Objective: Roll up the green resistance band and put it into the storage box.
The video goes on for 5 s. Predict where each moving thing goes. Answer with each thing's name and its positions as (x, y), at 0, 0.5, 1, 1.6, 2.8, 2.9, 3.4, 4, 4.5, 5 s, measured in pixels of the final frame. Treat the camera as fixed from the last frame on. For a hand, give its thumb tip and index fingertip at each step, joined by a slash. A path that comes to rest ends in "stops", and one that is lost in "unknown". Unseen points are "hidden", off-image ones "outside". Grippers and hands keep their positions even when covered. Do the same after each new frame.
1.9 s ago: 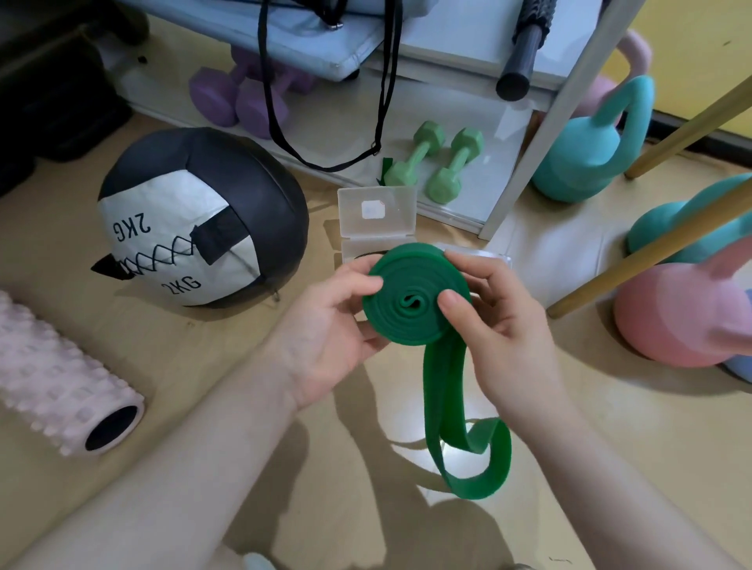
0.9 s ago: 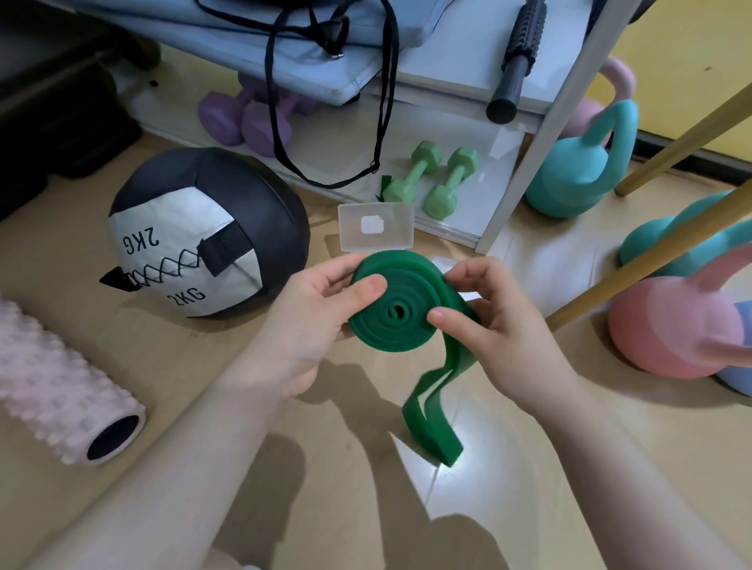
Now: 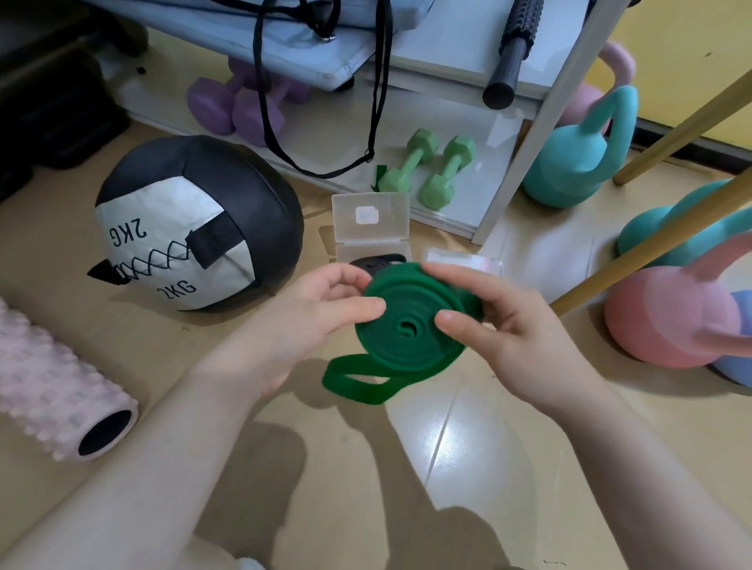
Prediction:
green resistance band: (411, 321) (403, 362) (417, 354) (390, 310) (421, 322) (426, 326) (403, 362) (383, 309) (409, 310) (416, 356)
left hand: (387, 306)/(388, 285) (419, 347)/(427, 315) (425, 337)/(438, 300) (386, 291)/(398, 251) (398, 308)/(402, 286) (402, 318)/(404, 289) (417, 341)/(428, 304) (378, 279)/(384, 248) (383, 285)/(379, 264) (419, 342)/(437, 303)
right hand: (429, 314)/(418, 266) (413, 352)/(404, 295) (424, 336)/(424, 292) (435, 310)/(431, 292) (437, 306)/(434, 272) (450, 309)/(437, 275) (412, 337)/(424, 316) (430, 299)/(439, 289) (436, 299)/(436, 269) (430, 322)/(430, 295)

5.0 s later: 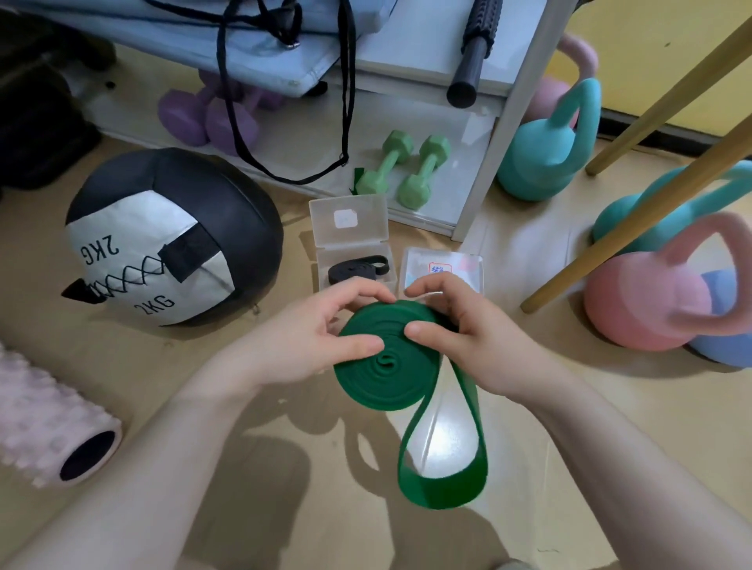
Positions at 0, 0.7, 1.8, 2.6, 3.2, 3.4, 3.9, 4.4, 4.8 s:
green resistance band: (389, 355) (352, 299) (359, 384) (334, 308) (369, 335) (367, 361) (370, 347) (356, 304) (375, 332)
left hand: (390, 341)/(406, 301) (341, 287)/(342, 243) (374, 360)/(393, 317) (321, 278)/(321, 249) (349, 310)/(336, 302) (368, 331)/(356, 305) (369, 323)/(382, 278) (339, 283)/(343, 241) (365, 304)/(357, 285)
right hand: (402, 321)/(399, 294) (396, 304)/(400, 267) (369, 362)/(375, 333) (384, 304)/(386, 282) (395, 310)/(373, 275) (389, 332)/(374, 296) (394, 347)/(402, 303) (395, 303)/(380, 256) (405, 314)/(385, 265)

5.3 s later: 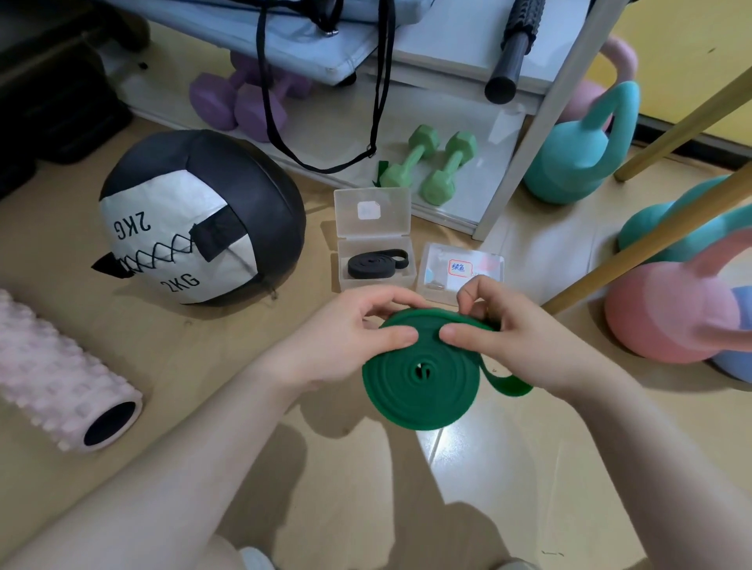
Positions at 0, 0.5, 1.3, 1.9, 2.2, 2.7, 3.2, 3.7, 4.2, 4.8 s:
green resistance band: (421, 368) (401, 310) (515, 285) (540, 287) (462, 287) (416, 299) (425, 308) (451, 319) (432, 341) (438, 316)
clear storage box with patterned lid: (461, 273) (461, 273) (461, 273) (461, 273) (461, 273) (461, 273) (462, 271) (458, 288) (465, 293) (462, 301)
left hand: (416, 330)/(436, 303) (373, 278)/(381, 260) (512, 347)/(487, 231) (547, 354)/(538, 229) (462, 332)/(469, 240) (429, 326)/(417, 272) (436, 331)/(418, 282) (463, 346)/(445, 276) (446, 359)/(434, 306) (443, 342)/(434, 281)
right hand: (435, 327)/(462, 312) (435, 299)/(452, 277) (524, 290)/(539, 237) (576, 301)/(528, 248) (477, 297)/(472, 257) (465, 297)/(472, 280) (473, 307)/(461, 283) (465, 294)/(470, 286) (503, 248)/(493, 225) (481, 293)/(454, 286)

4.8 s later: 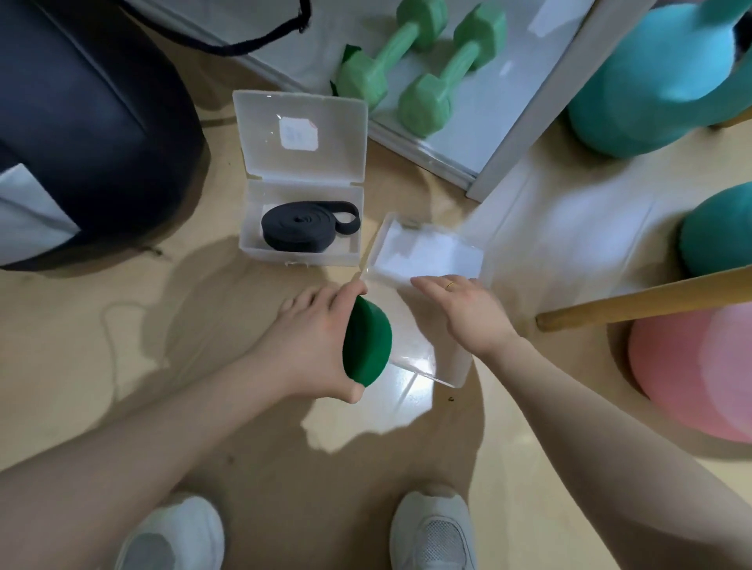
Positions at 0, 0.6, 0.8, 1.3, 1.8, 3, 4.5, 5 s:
green resistance band: (363, 341) (419, 336) (412, 333) (414, 327) (415, 324) (417, 319) hidden hidden
clear storage box with patterned lid: (419, 303) (423, 288) (423, 288) (423, 288) (423, 288) (423, 288) (431, 301) (449, 275)
left hand: (362, 385)/(370, 280) (425, 387)/(432, 283) (397, 376)/(425, 285) (408, 346)/(409, 287) (405, 354)/(400, 296) (391, 313)/(385, 268) (381, 327)/(380, 312) (402, 299)/(390, 291)
right hand: (450, 297)/(415, 275) (432, 332)/(433, 317) (434, 326)/(434, 317) (442, 309)/(432, 306) (406, 356)/(447, 291) (489, 286)/(499, 270) (447, 334)/(434, 344) (466, 310)/(452, 325)

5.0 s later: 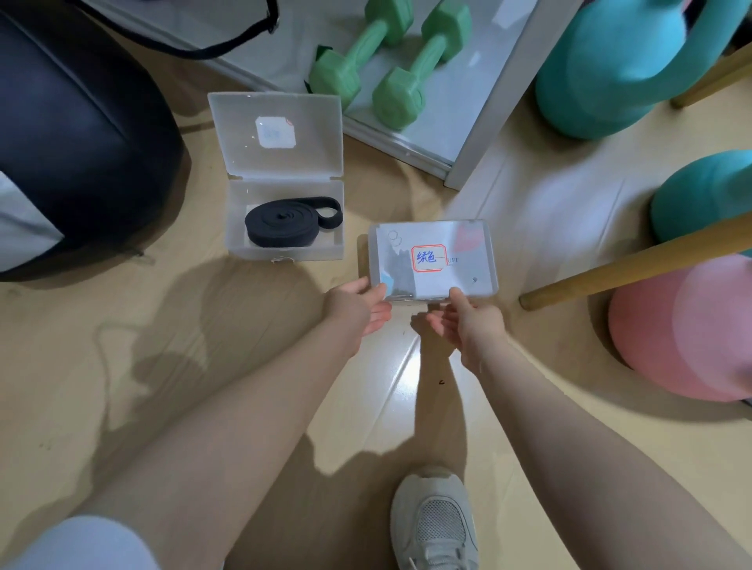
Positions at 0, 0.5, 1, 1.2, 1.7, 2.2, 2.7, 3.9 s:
clear storage box with patterned lid: (432, 261) (439, 257) (439, 257) (439, 257) (439, 257) (439, 257) (439, 257) (427, 222)
frosted plastic box containing black band: (282, 179) (285, 179) (294, 214) (292, 227) (285, 260) (288, 259) (294, 257) (311, 194)
left hand: (388, 286)/(376, 280) (232, 235)/(209, 212) (232, 270)/(230, 250) (231, 286)/(230, 266) (195, 260)/(230, 269) (259, 301)/(234, 257) (260, 300)/(238, 265) (287, 221)/(325, 202)
right hand: (450, 292)/(438, 309) (342, 193)/(343, 187) (333, 202)/(345, 199) (341, 216)/(341, 200) (310, 283)/(312, 256) (296, 306)/(294, 246) (297, 303)/(293, 247) (425, 246)/(412, 216)

